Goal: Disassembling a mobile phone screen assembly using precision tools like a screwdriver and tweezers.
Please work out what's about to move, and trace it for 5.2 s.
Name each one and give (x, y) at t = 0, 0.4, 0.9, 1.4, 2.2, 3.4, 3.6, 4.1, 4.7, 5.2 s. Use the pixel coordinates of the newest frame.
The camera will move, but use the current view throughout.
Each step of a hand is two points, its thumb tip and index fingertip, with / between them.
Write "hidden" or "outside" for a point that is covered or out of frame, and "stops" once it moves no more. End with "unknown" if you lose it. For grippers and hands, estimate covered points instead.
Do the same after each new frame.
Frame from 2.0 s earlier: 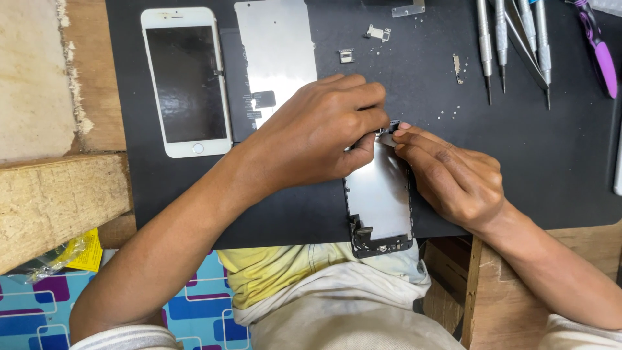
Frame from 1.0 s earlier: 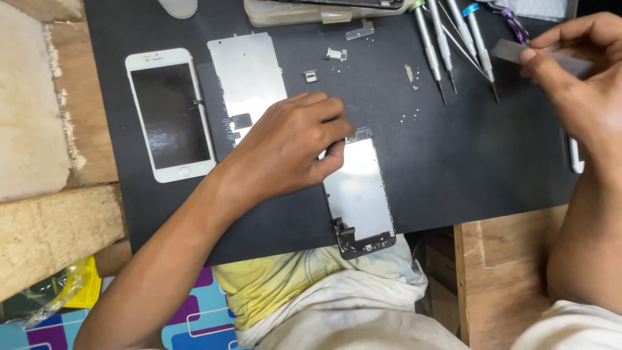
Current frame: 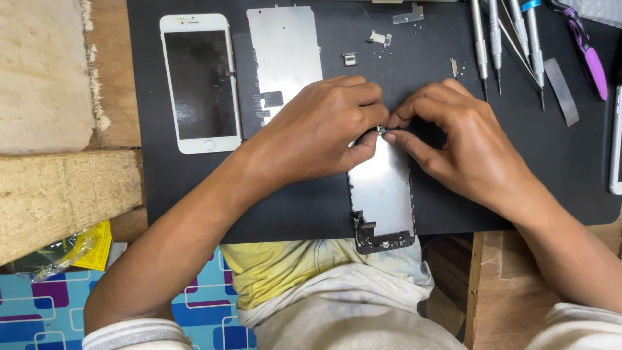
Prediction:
thin flat metal pry strip: (562, 91) (562, 91) (562, 91) (562, 91) (562, 91) (562, 91) (560, 91) (556, 89) (545, 86) (547, 131)
right hand: (394, 138)/(398, 126) (395, 135)/(397, 123) (394, 132)/(391, 123) (392, 134)/(388, 120) (394, 135)/(391, 126) (430, 60)/(426, 50) (468, 71)/(468, 58) (565, 104)/(579, 91) (551, 100)/(567, 92) (590, 146)/(544, 104)

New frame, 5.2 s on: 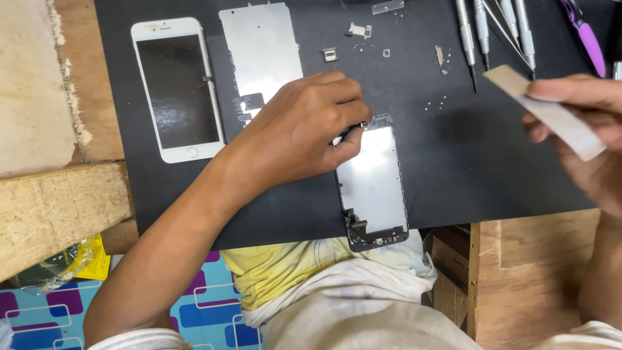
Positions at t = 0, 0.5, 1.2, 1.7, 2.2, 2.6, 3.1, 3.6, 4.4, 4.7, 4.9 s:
thin flat metal pry strip: (544, 112) (413, 128) (404, 161) (398, 161) (396, 161) (389, 165) (380, 168) stops
left hand: (353, 127)/(356, 123) (350, 130)/(349, 132) (353, 139)/(347, 133) (353, 133)/(348, 130) (352, 136)/(346, 134) (356, 139)/(351, 128) (350, 141)/(349, 129) (346, 134)/(343, 135) stops
right hand: (589, 124)/(540, 82) (408, 133)/(422, 119) (389, 155)/(389, 149) (387, 153)/(383, 148) (389, 152)/(382, 148) (380, 153)/(377, 149) (373, 151)/(373, 153) (372, 146)/(371, 152) (372, 145)/(375, 157) (372, 146)/(373, 154) (373, 146)/(371, 152)

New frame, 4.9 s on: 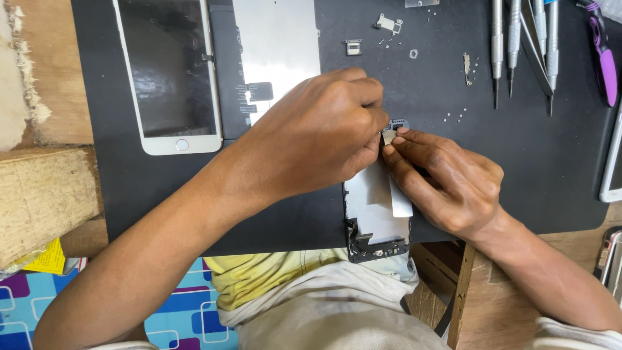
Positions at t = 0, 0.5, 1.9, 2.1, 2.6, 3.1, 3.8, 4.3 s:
thin flat metal pry strip: (397, 175) (402, 177) (398, 174) (398, 172) (396, 172) (402, 172) (397, 161) (396, 160)
right hand: (391, 150)/(389, 157) (395, 157)/(392, 158) (390, 146)/(392, 159) (392, 143)/(390, 157) (393, 141)/(391, 163) (395, 146)/(397, 159) (395, 138)/(394, 160) (393, 139)/(394, 162)

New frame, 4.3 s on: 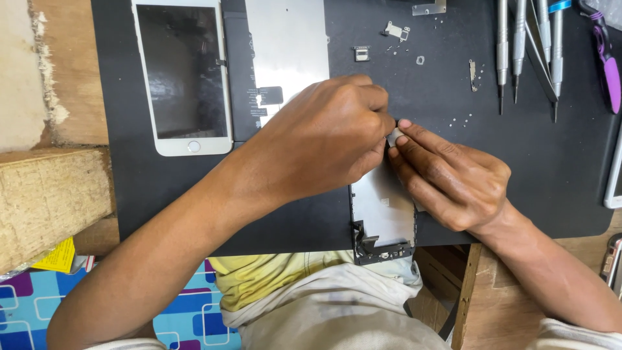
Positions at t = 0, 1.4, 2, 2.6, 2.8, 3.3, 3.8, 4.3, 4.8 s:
thin flat metal pry strip: (401, 163) (431, 179) (439, 165) (429, 183) (428, 182) (429, 183) (413, 193) (426, 188) (419, 191)
left hand: (370, 141)/(366, 144) (372, 142)/(395, 134) (371, 145)/(373, 141) (369, 132)/(360, 138) (369, 135)/(361, 140) (368, 139)/(363, 140) (373, 141)/(366, 142) stops
right hand: (399, 143)/(399, 165) (402, 160)/(407, 160) (407, 154)/(421, 143) (409, 180)/(407, 167) (403, 178)/(406, 165) (406, 176)/(408, 159) (400, 175)/(398, 169) (410, 176)/(406, 167) (405, 176)/(400, 166)

